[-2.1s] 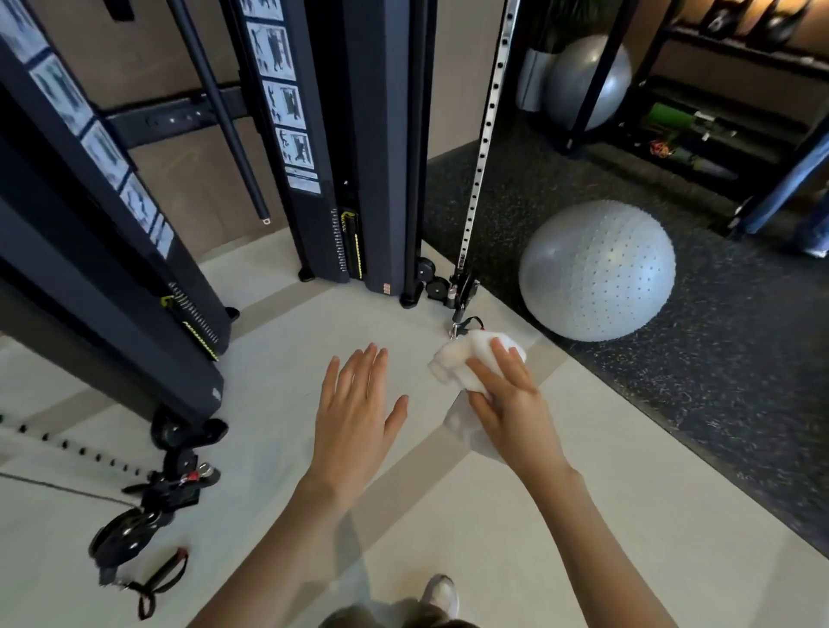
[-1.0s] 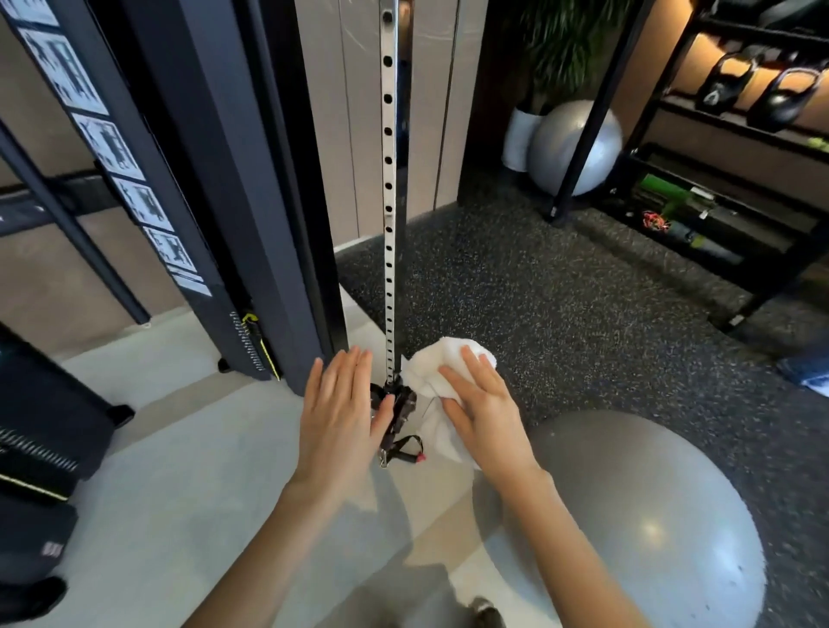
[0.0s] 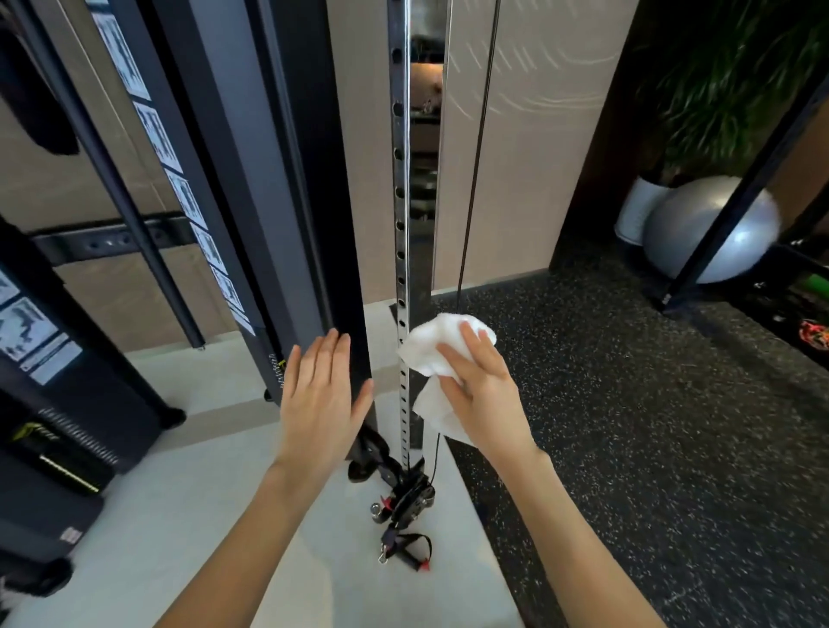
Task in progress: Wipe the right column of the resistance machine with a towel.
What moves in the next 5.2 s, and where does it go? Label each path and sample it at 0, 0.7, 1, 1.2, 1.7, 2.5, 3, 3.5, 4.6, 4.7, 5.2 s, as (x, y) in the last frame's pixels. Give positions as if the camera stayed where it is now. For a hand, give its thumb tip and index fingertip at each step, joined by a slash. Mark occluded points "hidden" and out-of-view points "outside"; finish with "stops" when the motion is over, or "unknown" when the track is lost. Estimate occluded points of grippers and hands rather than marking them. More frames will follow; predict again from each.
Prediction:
white towel: (443, 363) (533, 274) (541, 231) (536, 181) (532, 37) outside outside outside outside outside outside
black pulley cable: (474, 194) (474, 194) (474, 194) (474, 194) outside outside outside outside outside outside outside
left hand: (365, 374)/(334, 342) (482, 222)/(467, 174) (495, 170)/(482, 116) (493, 95)/(480, 29) outside outside outside outside outside outside outside
right hand: (445, 379)/(439, 348) (538, 288)/(529, 260) (548, 241)/(535, 219) (543, 188)/(531, 163) (539, 34)/outside outside outside outside outside outside outside

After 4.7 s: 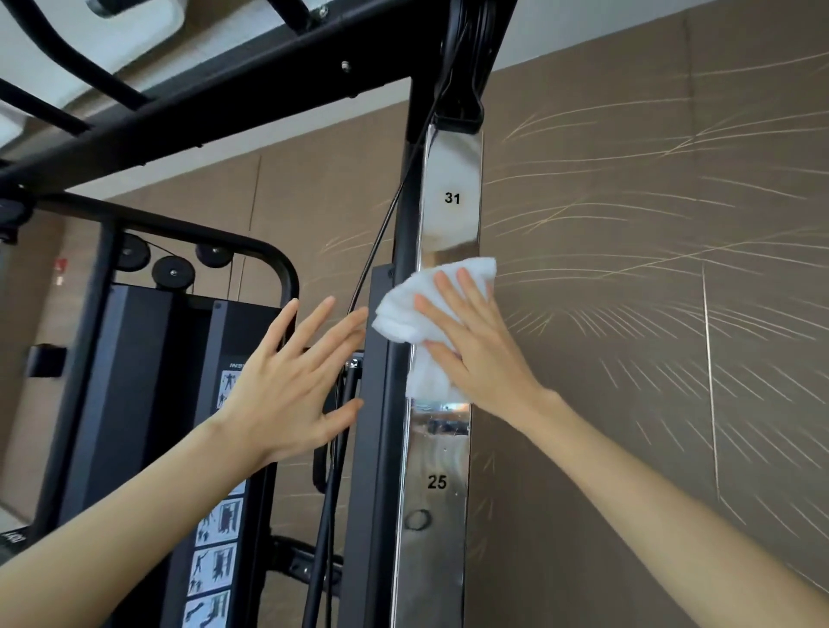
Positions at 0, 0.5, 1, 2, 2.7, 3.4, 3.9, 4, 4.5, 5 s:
white towel: (434, 324) (429, 302) (423, 260) (425, 286) (441, 215) (445, 198) (440, 228) (435, 273) (435, 302) (427, 277)
black pulley cable: (350, 317) (309, 304) (250, 304) (272, 310) (363, 305) (360, 301) (363, 310) (363, 320) (340, 390) (299, 414)
left hand: (359, 395)/(350, 331) (321, 380)/(321, 322) (321, 383)/(326, 344) (329, 384)/(336, 363) (357, 366)/(349, 341) (348, 378)/(333, 343) (356, 389)/(340, 338) (359, 405)/(342, 347) (345, 468)/(336, 398) (309, 486)/(318, 413)
right hand: (423, 331)/(419, 289) (417, 307)/(407, 267) (408, 262)/(409, 247) (415, 293)/(412, 261) (442, 212)/(436, 184) (440, 192)/(438, 165) (429, 223)/(429, 193) (425, 273)/(425, 239) (427, 300)/(427, 267) (410, 281)/(412, 257)

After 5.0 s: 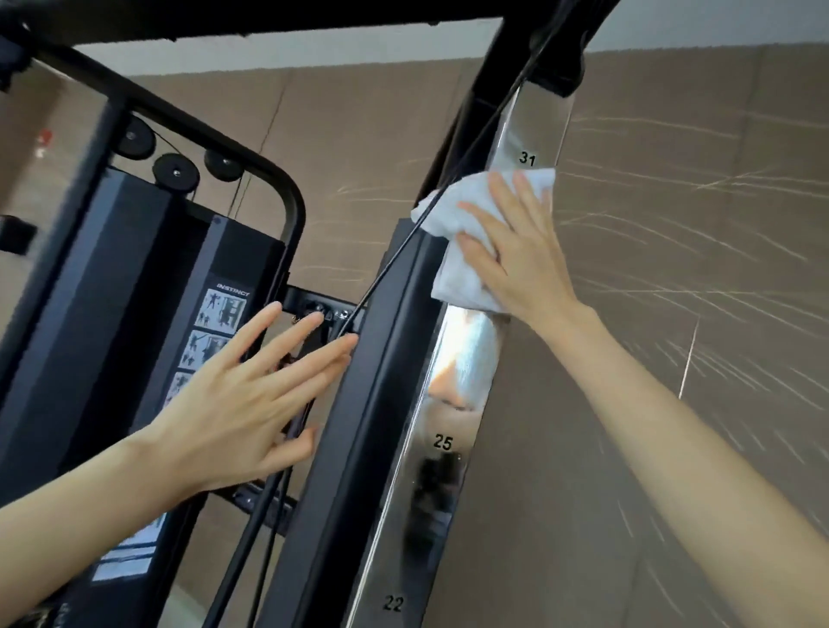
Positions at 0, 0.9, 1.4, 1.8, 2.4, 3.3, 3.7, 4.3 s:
white towel: (479, 236) (455, 335) (453, 326) (482, 260) (473, 284) (452, 417) (438, 423) (409, 493)
black pulley cable: (341, 337) (345, 340) (345, 344) (364, 351) (382, 348) (358, 400) (317, 447) (305, 460)
left hand: (317, 416)/(339, 345) (314, 416)/(337, 358) (319, 419)/(335, 366) (335, 425)/(355, 365) (369, 421)/(383, 354) (360, 488)/(353, 409) (318, 540)/(321, 454) (299, 549)/(320, 464)
right hand: (463, 234)/(467, 210) (420, 332)/(426, 326) (443, 325)/(443, 288) (476, 255)/(478, 221) (467, 281)/(474, 246) (454, 418)/(454, 377) (425, 434)/(438, 384) (389, 502)/(398, 448)

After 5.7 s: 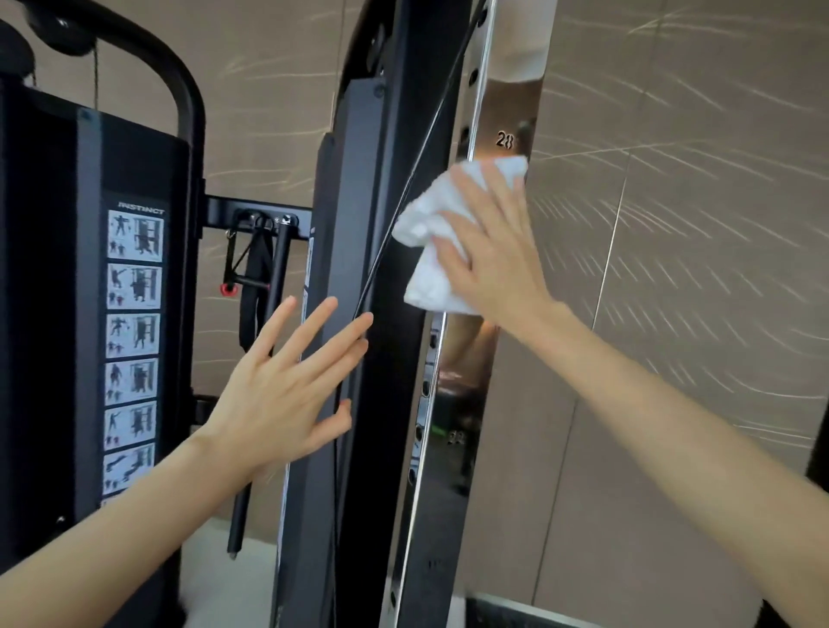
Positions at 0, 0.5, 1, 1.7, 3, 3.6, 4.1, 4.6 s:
white towel: (456, 233) (445, 358) (456, 355) (472, 359) (444, 445) (441, 451) (425, 511) (423, 498)
black pulley cable: (356, 317) (362, 321) (366, 341) (362, 344) (337, 408) (338, 457) (338, 469) (336, 467)
left hand: (346, 388)/(349, 334) (357, 390)/(354, 337) (356, 405)/(363, 359) (377, 423)/(363, 357) (346, 492)/(338, 422) (333, 530)/(327, 490) (328, 528)/(332, 479) (329, 524)/(336, 473)
right hand: (444, 235)/(447, 233) (428, 361)/(420, 319) (452, 361)/(451, 315) (471, 370)/(467, 331) (442, 454)/(431, 424) (435, 459)/(425, 411) (401, 528)/(388, 489) (400, 517)/(388, 473)

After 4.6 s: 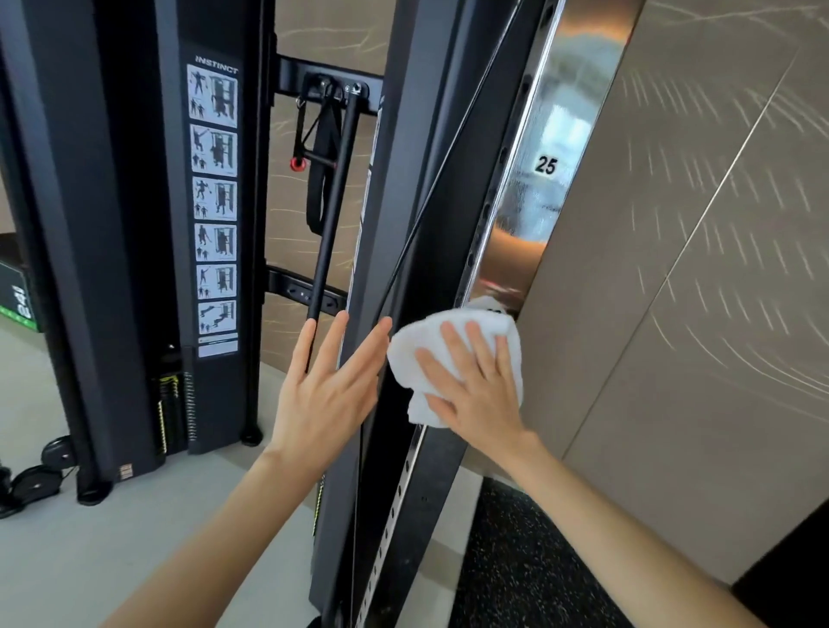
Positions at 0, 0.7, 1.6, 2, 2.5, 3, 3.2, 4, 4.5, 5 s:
white towel: (453, 365) (467, 370) (473, 376) (476, 332) (461, 360) (451, 382) (431, 435) (439, 355) (421, 455) (437, 448)
black pulley cable: (377, 321) (386, 344) (378, 369) (366, 392) (367, 414) (373, 430) (360, 425) (340, 417) (337, 426) (370, 437)
left hand: (366, 367)/(377, 326) (378, 393)/(385, 349) (384, 420)/(381, 376) (364, 435)/(368, 395) (366, 457)/(361, 421) (371, 477)/(364, 431) (358, 471)/(350, 425) (336, 462)/(328, 416) (333, 472)/(326, 425) (367, 479)/(358, 434)
right hand: (430, 377)/(424, 338) (458, 382)/(461, 341) (463, 397)/(472, 352) (457, 338)/(465, 299) (450, 365)/(451, 328) (438, 389)/(443, 348) (410, 445)/(408, 411) (419, 364)/(431, 337) (414, 464)/(409, 423) (435, 455)/(432, 416)

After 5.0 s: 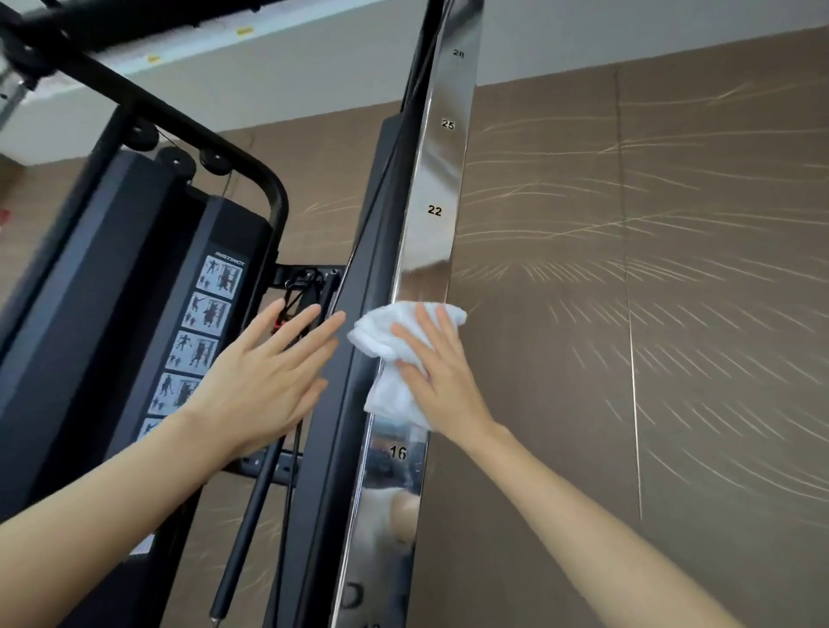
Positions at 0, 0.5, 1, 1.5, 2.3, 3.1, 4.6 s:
white towel: (404, 360) (405, 392) (387, 467) (362, 531) (383, 372) (367, 506) (385, 481)
black pulley cable: (326, 316) (320, 324) (310, 397) (290, 399) (270, 393) (281, 399) (245, 566)
left hand: (319, 374)/(313, 337) (321, 406)/(310, 351) (304, 479)/(304, 422) (273, 475)/(282, 429) (241, 475)/(258, 434) (256, 476)/(267, 440) outside/(239, 591)
right hand: (401, 353)/(396, 321) (401, 382)/(399, 347) (381, 469)/(377, 423) (341, 537)/(333, 486) (366, 370)/(381, 370) (352, 510)/(355, 458) (377, 486)/(375, 440)

